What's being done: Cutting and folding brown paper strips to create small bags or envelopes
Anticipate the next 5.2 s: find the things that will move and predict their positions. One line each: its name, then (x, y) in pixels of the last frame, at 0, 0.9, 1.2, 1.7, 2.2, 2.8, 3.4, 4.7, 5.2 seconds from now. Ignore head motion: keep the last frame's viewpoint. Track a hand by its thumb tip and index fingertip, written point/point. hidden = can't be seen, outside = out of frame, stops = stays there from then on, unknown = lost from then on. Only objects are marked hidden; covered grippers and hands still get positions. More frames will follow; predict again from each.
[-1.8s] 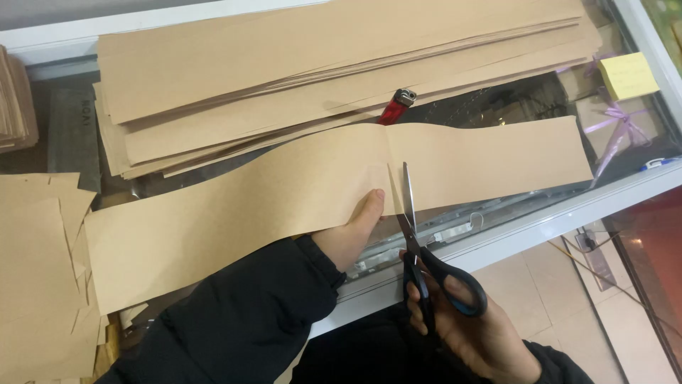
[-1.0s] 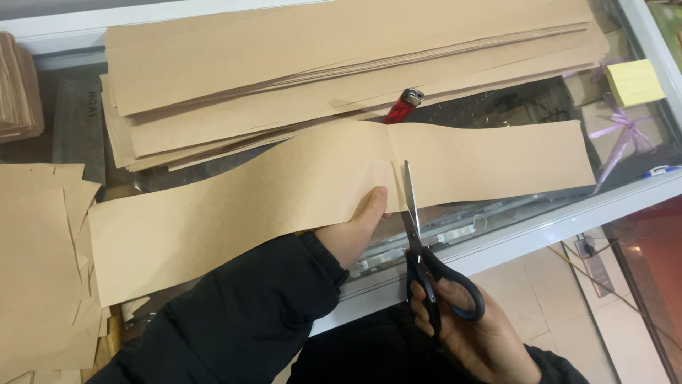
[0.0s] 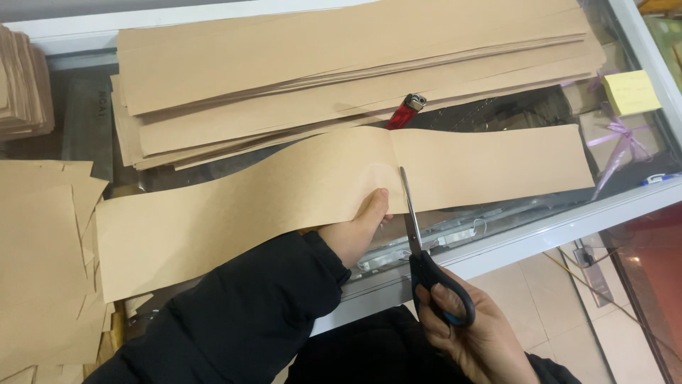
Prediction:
black and blue scissors: (417, 251) (416, 231) (415, 229) (413, 231) (412, 227) (408, 216) (403, 208) (526, 169) (518, 148)
long brown paper strip: (313, 189) (301, 189) (299, 191) (296, 192) (295, 192) (281, 193) (248, 202) (251, 185) (259, 163)
left hand: (383, 191)/(392, 219) (382, 194)/(373, 191) (382, 195)/(370, 186) (381, 194)/(372, 187) (380, 194)/(364, 184) (375, 192)/(358, 180) (367, 191)/(362, 212) (376, 181)/(364, 161) (355, 150)/(336, 124)
right hand: (437, 290)/(420, 280) (445, 261)/(419, 251) (441, 259)/(424, 266) (436, 264)/(424, 272) (436, 256)/(425, 268) (430, 247)/(421, 259) (426, 234)/(414, 245) (511, 209)/(546, 169) unknown

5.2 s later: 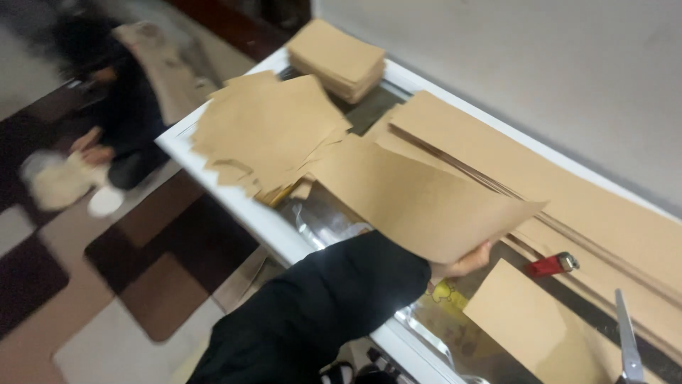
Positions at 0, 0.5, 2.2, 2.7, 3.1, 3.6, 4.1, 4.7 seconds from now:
long brown paper strip: (421, 203) (402, 255) hidden hidden outside outside outside (365, 373)
left hand: (485, 254)/(488, 226) (479, 284)/(455, 263) unknown

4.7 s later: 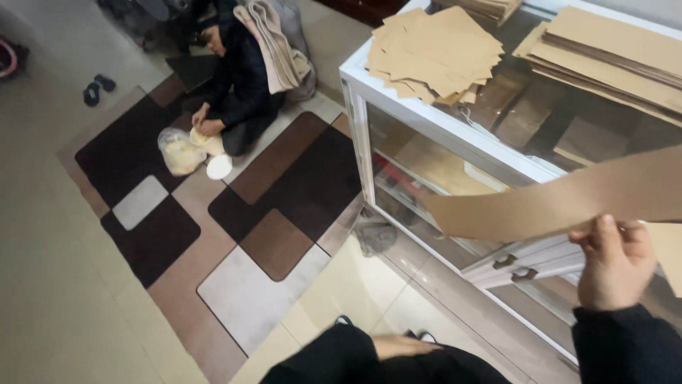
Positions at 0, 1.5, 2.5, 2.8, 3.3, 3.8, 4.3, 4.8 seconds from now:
long brown paper strip: (565, 203) (502, 193) (566, 127) (586, 121) (591, 83) (579, 96) (580, 99) (583, 100)
left hand: (428, 338)/(439, 342) (351, 256)/(378, 281) (546, 84)/(563, 104) (578, 95)/(576, 107) (574, 94)/(578, 100) (566, 101)/(568, 107) (568, 96)/(569, 104) (570, 98)/(570, 104)
right hand: (603, 217)/(613, 227) (515, 215)/(518, 221) (570, 163)/(575, 169) (599, 159)/(618, 156) (655, 39)/(661, 35) (643, 67)/(643, 66) (647, 79)/(648, 78) (652, 79)/(652, 74)

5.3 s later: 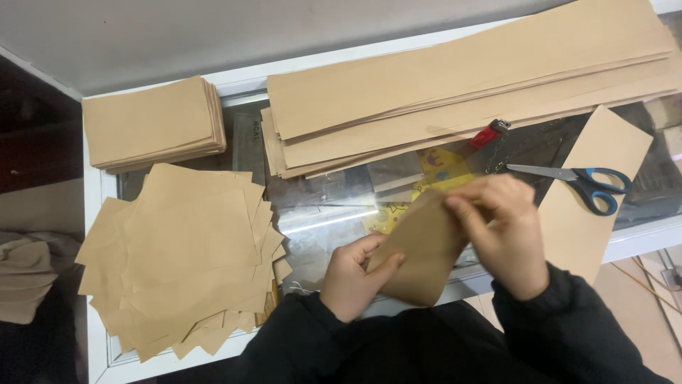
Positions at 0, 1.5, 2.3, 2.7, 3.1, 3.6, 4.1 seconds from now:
red lighter: (489, 133) (489, 133) (487, 131) (454, 170) (395, 232) (389, 236) (382, 215)
long brown paper strip: (419, 247) (378, 220) (431, 211) (417, 216) (425, 209) stops
left hand: (400, 257)/(401, 250) (342, 248)/(330, 213) (402, 253)/(375, 203) (402, 252)/(371, 199) (395, 256)/(370, 197) stops
right hand: (451, 196)/(451, 201) (430, 196)/(433, 197) (484, 146)/(500, 135) (449, 181)/(449, 177) (389, 247)/(392, 226) (387, 253)/(386, 239) (384, 229)/(389, 223)

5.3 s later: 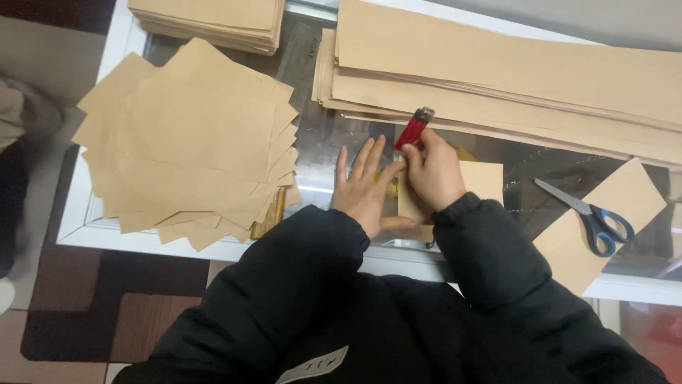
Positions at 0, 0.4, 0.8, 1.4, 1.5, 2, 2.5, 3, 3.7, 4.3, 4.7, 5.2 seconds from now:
red lighter: (413, 128) (423, 169) (412, 191) (418, 224) (418, 228) (449, 209) (415, 152) (450, 160) (527, 174) (548, 172) (547, 173) (551, 177)
long brown paper strip: (469, 187) (475, 190) (461, 184) (451, 191) (451, 191) (449, 188) (470, 190) (453, 189) (459, 185) (455, 187) (454, 187) (443, 186)
left hand: (415, 227)/(400, 166) (416, 230)/(401, 162) (412, 238)/(401, 161) (415, 252)/(403, 162) (416, 251)/(402, 162) (411, 228)/(401, 161) (421, 219)/(397, 145) (413, 223)/(396, 149) (412, 221)/(408, 163) (413, 220)/(412, 173) (415, 221)/(413, 173) (419, 224)/(408, 166)
right hand: (404, 147)/(411, 145) (409, 178)/(417, 171) (402, 196)/(405, 192) (411, 226)/(404, 220) (412, 230)/(403, 224) (436, 217)/(437, 207) (412, 163)/(413, 163) (432, 167)/(430, 163) (519, 173)/(516, 182) (531, 179)/(539, 186) (526, 183)/(540, 187) (537, 215)/(589, 211)

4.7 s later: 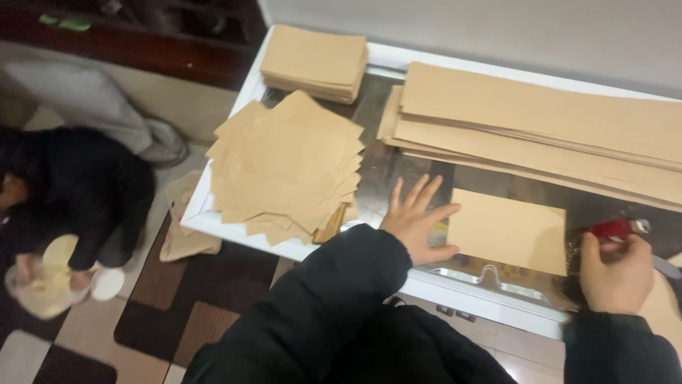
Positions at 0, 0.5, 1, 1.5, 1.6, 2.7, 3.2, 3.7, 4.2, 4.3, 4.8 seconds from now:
long brown paper strip: (507, 231) (497, 230) (499, 226) (501, 217) (501, 217) (501, 217) (501, 217) (501, 217) (500, 226) (498, 227) (486, 232)
left hand: (458, 251)/(460, 207) (462, 255)/(456, 201) (465, 251)/(458, 197) (467, 241)/(457, 202) (457, 262)/(447, 228) outside/(250, 382) (356, 315)/(371, 311) (441, 243)/(452, 225) (449, 246)/(458, 225) (454, 244)/(461, 214) (461, 250)/(471, 211)
right hand: (592, 237)/(611, 243) (594, 263)/(653, 262) (488, 280)/(501, 260) (480, 272)/(499, 255) (486, 269)/(503, 255) (405, 243)/(420, 237) (399, 260)/(410, 245) (511, 255)/(520, 248) (529, 264)/(550, 250) (527, 265)/(556, 250) (527, 263)/(563, 253)

